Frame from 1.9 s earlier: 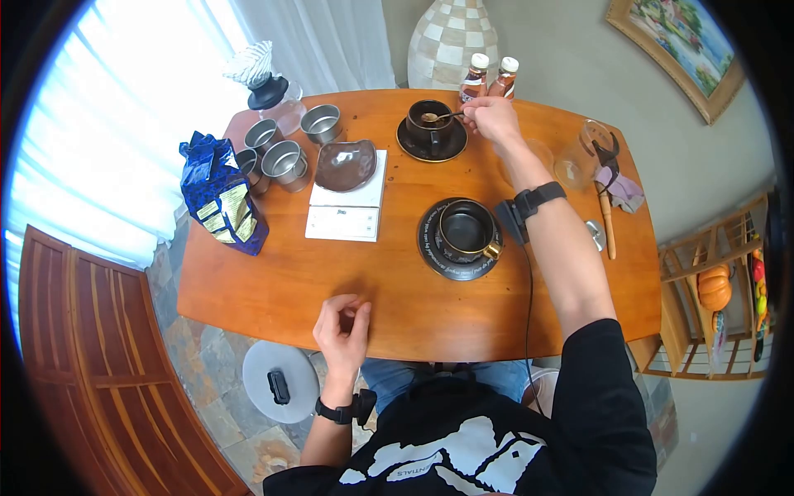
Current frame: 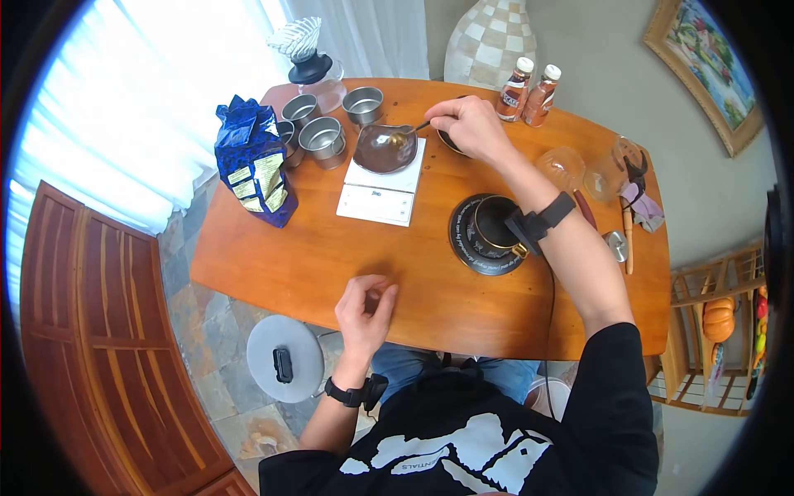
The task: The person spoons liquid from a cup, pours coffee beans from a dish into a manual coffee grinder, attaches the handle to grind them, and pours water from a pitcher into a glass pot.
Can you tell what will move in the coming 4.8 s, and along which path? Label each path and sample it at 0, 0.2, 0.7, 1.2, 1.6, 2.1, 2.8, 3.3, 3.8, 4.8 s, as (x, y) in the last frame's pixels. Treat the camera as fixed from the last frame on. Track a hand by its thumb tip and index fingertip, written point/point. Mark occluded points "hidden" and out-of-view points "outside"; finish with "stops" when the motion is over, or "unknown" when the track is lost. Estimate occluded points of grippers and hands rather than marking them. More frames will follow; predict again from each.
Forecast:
small metal spoon: (413, 129) (406, 132) (486, 112) stops
brown ceramic dish: (386, 149) (386, 149) (386, 149) (386, 149) (384, 149) (385, 148) (385, 148) (385, 148) (385, 148) (483, 172)
manual coffee grinder body with brown grip: (613, 247) (613, 247) (613, 247) (613, 247) (613, 247) (613, 247) (486, 333) (405, 325) (416, 315) (435, 295)
round steel grinder lid: hidden hidden hidden hidden hidden (613, 246) (540, 328) (590, 301) (585, 304) (585, 304)
steel grinder catch cup: hidden hidden hidden hidden hidden (574, 258) (506, 313) (453, 347) hidden hidden
left hand: (393, 287)/(383, 281) (393, 287)/(383, 281) (392, 288)/(382, 282) (391, 287)/(381, 281) (390, 286)/(381, 281) (386, 289)/(379, 282) (522, 366)/(511, 328) (462, 369)/(451, 322) (456, 326)/(431, 291) (464, 317)/(438, 283)
right hand: (436, 120)/(432, 115) (430, 125)/(425, 118) (505, 105)/(500, 103) (450, 105)/(461, 107) (406, 138)/(415, 152) (592, 214)/(599, 198) (522, 331)/(547, 324) (576, 319)/(595, 310) (583, 238)/(581, 236) (523, 164)/(515, 160)

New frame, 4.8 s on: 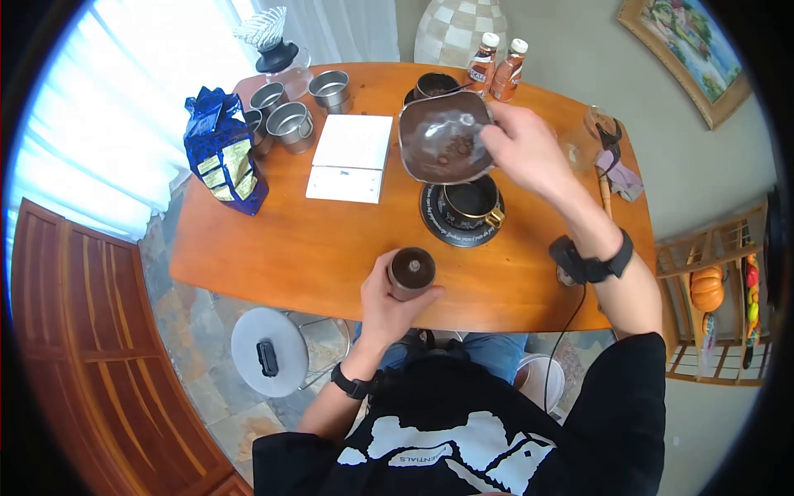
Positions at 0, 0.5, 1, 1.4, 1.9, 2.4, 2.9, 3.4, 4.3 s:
brown ceramic dish: (445, 138) (514, 191) (495, 212) (494, 222) (508, 242) (452, 149) (349, 122) (356, 128) (356, 128)
manual coffee grinder body with brown grip: (411, 273) (465, 258) (472, 257) (475, 255) (478, 256) (446, 262) (434, 279) (428, 278) (493, 285)
round steel grinder lid: (564, 274) (564, 274) (564, 274) (564, 274) (564, 274) (564, 274) hidden hidden (526, 262)
left hand: (439, 290)/(410, 256) (485, 281)/(462, 241) (497, 285)/(471, 240) (504, 285)/(478, 239) (504, 287)/(482, 235) (473, 285)/(449, 243) (464, 292)/(435, 252) (460, 293)/(434, 256) (510, 312)/(498, 269)
right hand: (486, 128)/(480, 126) (560, 179)/(553, 160) (555, 201)/(543, 170) (557, 219)/(541, 188) (562, 232)/(553, 204) (498, 135)/(485, 118) (378, 123)/(372, 130) (483, 139)/(494, 141) (525, 288)/(542, 263)

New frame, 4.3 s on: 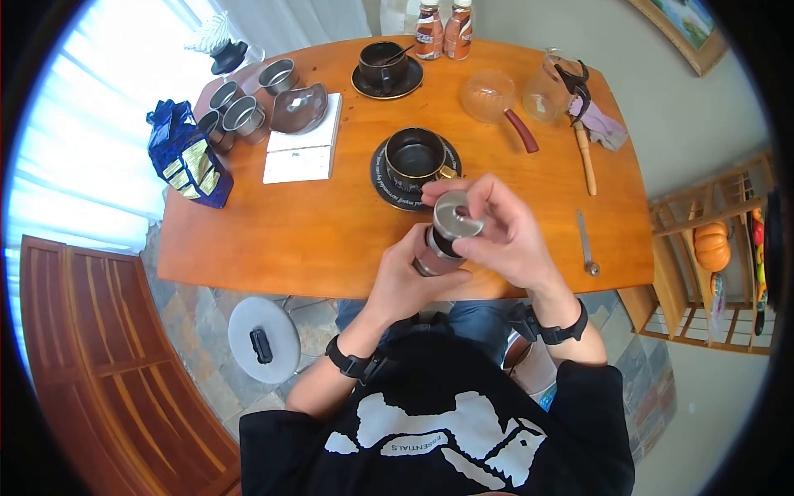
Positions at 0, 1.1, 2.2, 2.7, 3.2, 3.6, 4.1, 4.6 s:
manual coffee grinder body with brown grip: (442, 248) (418, 243) (429, 250) (437, 262) (446, 283) (426, 245) (416, 258) (394, 247)
round steel grinder lid: (457, 216) (424, 231) (443, 238) (450, 252) (461, 274) (436, 229) (426, 249) (402, 234)
grinder crank handle: (586, 244) (579, 238) (484, 226) (489, 234) (486, 251) (480, 227) (464, 221) (440, 225)
steel grinder catch cup: (426, 264) hidden hidden hidden hidden (409, 261) hidden hidden
left hand: (465, 276)/(447, 230) (444, 267)/(423, 229) (452, 287)/(441, 230) (452, 307)/(451, 246) (446, 334)/(462, 279) (448, 284)/(440, 243) (440, 282)/(423, 240) (425, 275)/(406, 241)
right hand: (460, 246)/(478, 215) (590, 261)/(598, 256) (527, 228)/(520, 214) (531, 229)/(521, 218) (520, 233)/(510, 226) (513, 249)/(514, 232) (471, 199)/(492, 198) (469, 199)/(479, 200)

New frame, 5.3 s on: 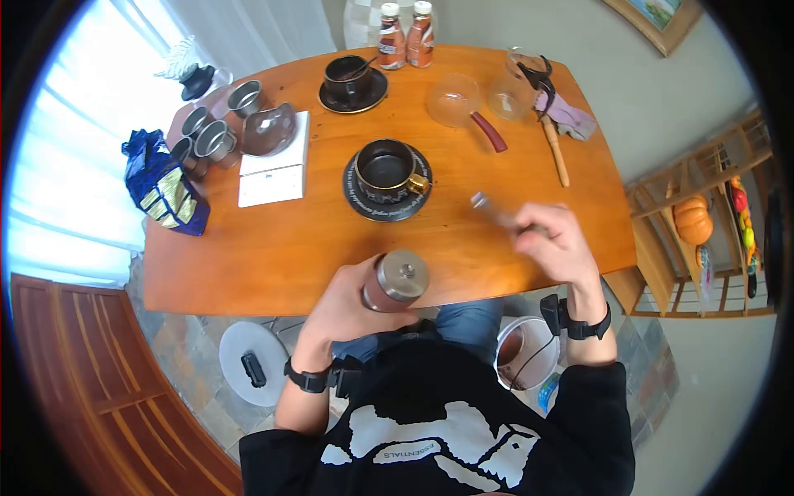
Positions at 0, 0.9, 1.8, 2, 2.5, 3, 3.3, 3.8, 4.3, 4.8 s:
manual coffee grinder body with brown grip: (393, 284) (370, 249) (323, 251) (337, 259) (330, 252) (374, 235) (389, 233) (444, 252) (535, 211) (536, 213)
round steel grinder lid: (403, 274) (368, 232) (290, 251) (311, 258) (305, 252) (350, 229) (370, 227) (450, 245) (549, 204) (550, 205)
grinder crank handle: (502, 216) (559, 228) (559, 240) stops
steel grinder catch cup: (371, 296) (383, 295) (422, 182) (397, 146) (413, 145) (434, 246) (444, 247) (484, 231) (511, 220) (509, 222)
left hand: (414, 317)/(402, 264) (397, 275)/(372, 224) (360, 277)/(321, 221) (375, 279)/(337, 233) (366, 269)/(334, 226) (402, 258)/(372, 202) (423, 257)/(390, 203) (472, 282)/(448, 215) (380, 271)/(352, 230) (356, 263)/(329, 233)
right hand: (504, 250)/(506, 244) (566, 244)/(581, 223) (418, 213)/(420, 162) (422, 155)/(389, 125) (417, 176)/(404, 133) (425, 272)/(427, 220) (431, 273)/(438, 222) (448, 276)/(451, 230) (506, 231)/(520, 213) (565, 153)/(565, 143)

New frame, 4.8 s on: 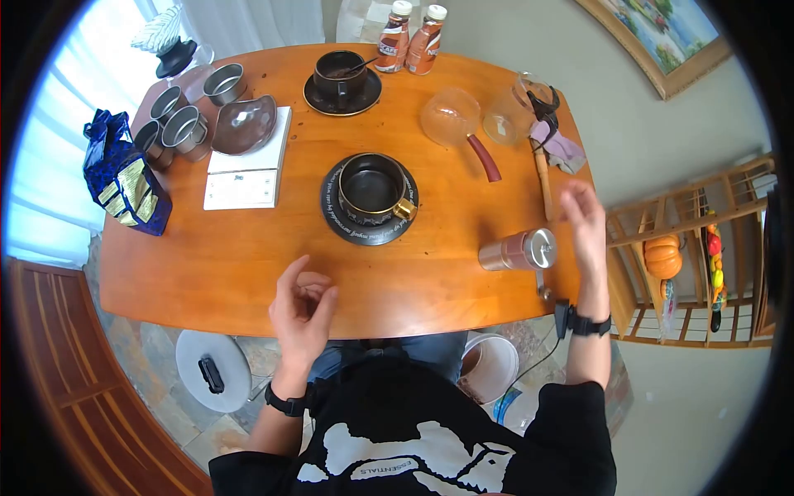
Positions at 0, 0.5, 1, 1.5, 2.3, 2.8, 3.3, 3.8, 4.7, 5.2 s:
glass pitcher with black handle: (516, 110) (522, 105) (519, 97) (503, 94) (491, 84) (519, 96) (528, 109) (524, 113) stops
left hand: (332, 289)/(304, 256) (331, 289)/(308, 257) (329, 290)/(307, 259) (329, 289)/(309, 259) (331, 289)/(310, 259) (329, 288)/(308, 259) (327, 287)/(306, 257) (327, 288)/(306, 258) (329, 289)/(309, 260) (236, 348)/(217, 332)
right hand: (561, 194)/(561, 182) (545, 110)/(545, 117) (545, 84)/(547, 82) (522, 90)/(520, 74) (513, 84)/(510, 66) (550, 95)/(550, 98) (561, 121)/(553, 125) (555, 126)/(549, 131) (520, 274)/(531, 229) (563, 263)/(584, 231)

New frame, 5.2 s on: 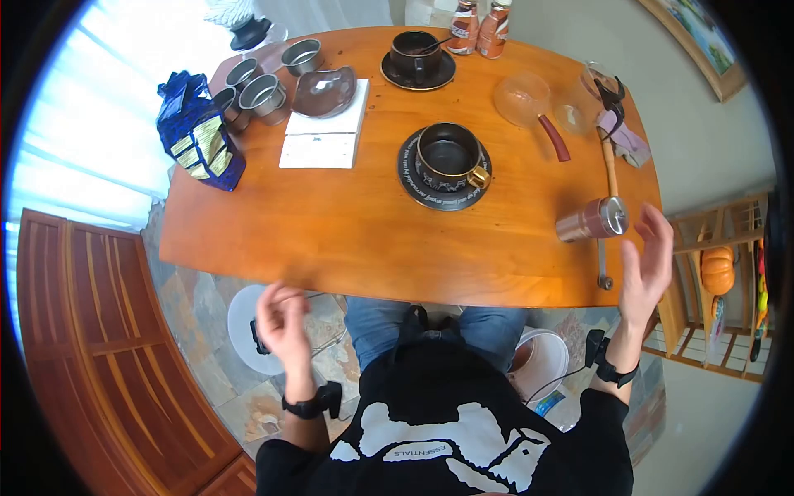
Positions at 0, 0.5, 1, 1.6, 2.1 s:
glass pot with red handle: (522, 99) (522, 99) (522, 99) (521, 98) (500, 82)
left hand: (295, 299)/(278, 281) (266, 348)/(240, 350) (277, 346)/(251, 346) (321, 324)/(320, 331) (369, 267)/(359, 275)
right hand: (626, 241)/(646, 210) (646, 274)/(629, 290) (657, 262)/(641, 276) (553, 131)/(554, 146) (557, 129)/(554, 123)

